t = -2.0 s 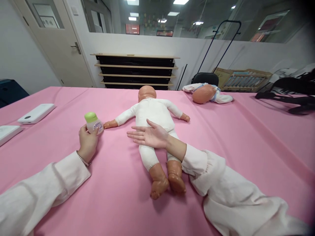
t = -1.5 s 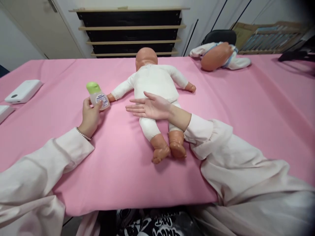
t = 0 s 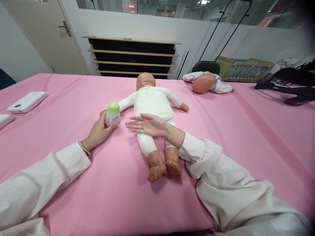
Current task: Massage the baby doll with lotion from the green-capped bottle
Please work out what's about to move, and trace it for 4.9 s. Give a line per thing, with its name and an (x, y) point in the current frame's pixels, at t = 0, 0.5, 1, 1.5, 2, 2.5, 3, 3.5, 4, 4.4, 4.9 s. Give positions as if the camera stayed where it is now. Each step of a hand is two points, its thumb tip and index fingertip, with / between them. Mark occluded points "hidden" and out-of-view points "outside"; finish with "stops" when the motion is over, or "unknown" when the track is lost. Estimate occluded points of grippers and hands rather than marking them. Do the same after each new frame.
clear lotion bottle with green cap: (113, 115) (105, 117) (120, 128) (122, 129) (128, 129) (116, 127) (110, 121) stops
left hand: (119, 124)/(114, 111) (109, 124)/(95, 111) (114, 138)/(113, 144) (115, 139)/(119, 144) (119, 137)/(125, 138) (121, 131)/(117, 113) (124, 141)/(132, 133) (186, 158)/(203, 135) unknown

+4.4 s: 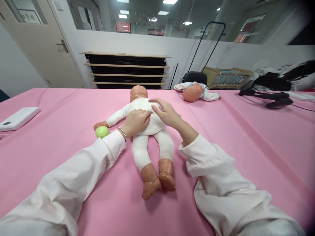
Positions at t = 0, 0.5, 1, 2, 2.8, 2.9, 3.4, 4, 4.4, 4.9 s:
left hand: (149, 117)/(151, 116) (148, 123)/(152, 121) (141, 122)/(144, 120) (143, 124)/(150, 125) (142, 122)/(148, 118) (142, 122)/(146, 120) (143, 122)/(147, 117) (146, 126)/(149, 128) (148, 127)/(150, 128) (150, 120)/(154, 121)
right hand: (152, 106)/(147, 103) (149, 115)/(143, 111) (154, 116)/(149, 115) (149, 119)/(141, 115) (153, 116)/(147, 111) (155, 116)/(149, 114) (153, 116)/(146, 110) (141, 114)/(132, 114) (138, 106)/(132, 105) (142, 105)/(136, 103)

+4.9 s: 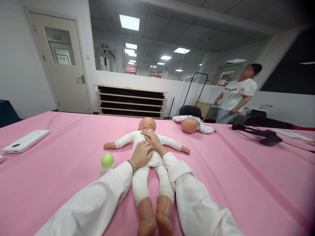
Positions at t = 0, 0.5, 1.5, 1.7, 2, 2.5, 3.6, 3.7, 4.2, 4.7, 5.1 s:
left hand: (152, 152)/(155, 152) (147, 151)/(150, 154) (149, 153)/(151, 155) (155, 160)/(153, 164) (151, 158)/(158, 157) (151, 155)/(156, 154) (150, 157)/(153, 157) (151, 156)/(154, 155) (153, 142)/(153, 144) (154, 139)/(153, 134) (149, 139)/(145, 132)
right hand: (144, 136)/(139, 133) (154, 140)/(148, 139) (152, 141)/(146, 140) (145, 144)/(138, 142) (151, 139)/(146, 133) (154, 139)/(148, 134) (147, 143)/(140, 141) (148, 142)/(141, 138) (150, 140)/(147, 133) (150, 140)/(148, 132) (153, 140)/(155, 133)

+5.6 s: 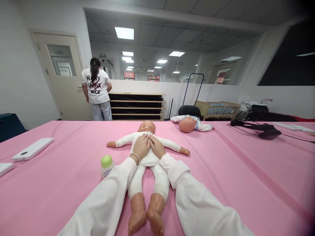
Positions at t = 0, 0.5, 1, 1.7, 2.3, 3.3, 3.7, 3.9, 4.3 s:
left hand: (149, 142)/(151, 137) (142, 138)/(138, 134) (149, 142)/(151, 136) (144, 141)/(147, 138) (145, 140)/(146, 135) (136, 141)/(136, 132) (140, 143)/(143, 135) (139, 142)/(140, 135) (138, 142)/(137, 139)
right hand: (150, 141)/(147, 136) (152, 141)/(152, 136) (150, 142)/(146, 136) (150, 142)/(147, 140) (151, 142)/(152, 135) (159, 143)/(161, 138) (169, 127)/(171, 124) (171, 124)/(172, 123) (172, 123)/(173, 121)

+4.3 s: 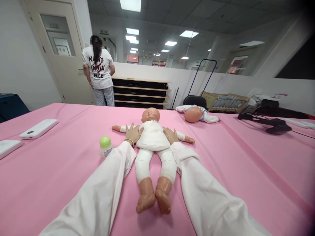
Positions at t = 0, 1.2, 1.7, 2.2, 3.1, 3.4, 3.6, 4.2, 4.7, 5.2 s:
left hand: (143, 128)/(141, 126) (136, 128)/(133, 124) (127, 127)/(127, 123) (123, 127)/(123, 123) (136, 127)/(137, 120) (134, 128)/(135, 123) (130, 128)/(131, 124) (131, 126)/(131, 121) (142, 129)/(146, 124) (129, 131)/(131, 123)
right hand: (180, 111)/(180, 110) (170, 131)/(170, 128) (177, 132)/(177, 133) (181, 132)/(181, 134) (164, 131)/(168, 127) (171, 132)/(170, 129) (175, 132)/(175, 130) (172, 132)/(169, 129) (161, 132)/(156, 129) (172, 133)/(174, 128)

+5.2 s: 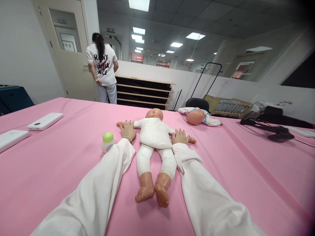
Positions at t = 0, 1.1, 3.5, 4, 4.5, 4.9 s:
left hand: (132, 129)/(134, 121) (140, 129)/(142, 121) (139, 129)/(139, 123) (138, 129)/(139, 123) (140, 123)/(141, 117) (152, 143)/(158, 138)
right hand: (174, 133)/(176, 129) (168, 132)/(166, 127) unknown

